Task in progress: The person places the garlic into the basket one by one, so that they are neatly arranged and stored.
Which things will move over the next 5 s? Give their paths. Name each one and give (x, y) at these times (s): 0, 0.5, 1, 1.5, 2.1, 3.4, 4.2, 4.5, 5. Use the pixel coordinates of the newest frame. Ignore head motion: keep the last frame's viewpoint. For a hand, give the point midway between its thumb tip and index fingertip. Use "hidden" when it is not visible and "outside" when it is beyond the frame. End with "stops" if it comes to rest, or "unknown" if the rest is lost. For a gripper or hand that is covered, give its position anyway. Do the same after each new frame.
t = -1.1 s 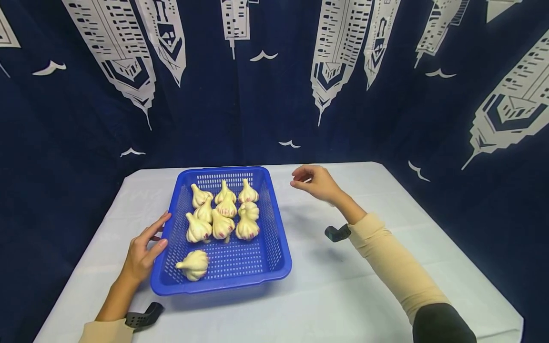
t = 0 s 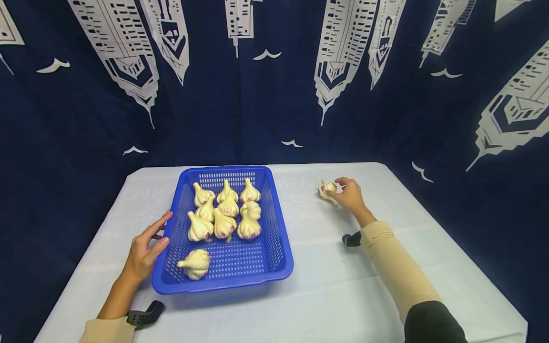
white garlic bulb with purple streaks: (328, 191) (328, 191) (329, 187) (322, 181) (305, 175) (253, 196) (214, 237) (212, 245) (216, 251)
right hand: (337, 187) (336, 189) (336, 186) (326, 180) (309, 175) (258, 198) (221, 237) (221, 246) (225, 252)

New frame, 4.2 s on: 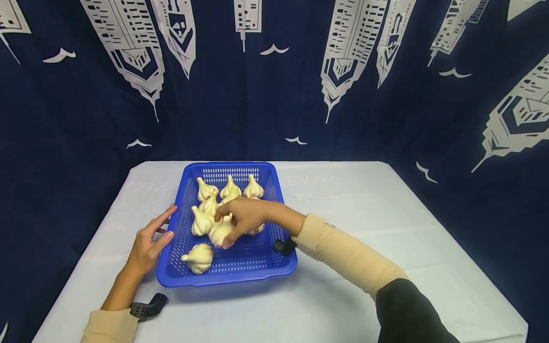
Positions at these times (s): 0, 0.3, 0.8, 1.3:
white garlic bulb with purple streaks: (221, 233) (220, 241) (224, 247) (222, 247)
right hand: (226, 233) (226, 242) (230, 248) (225, 246)

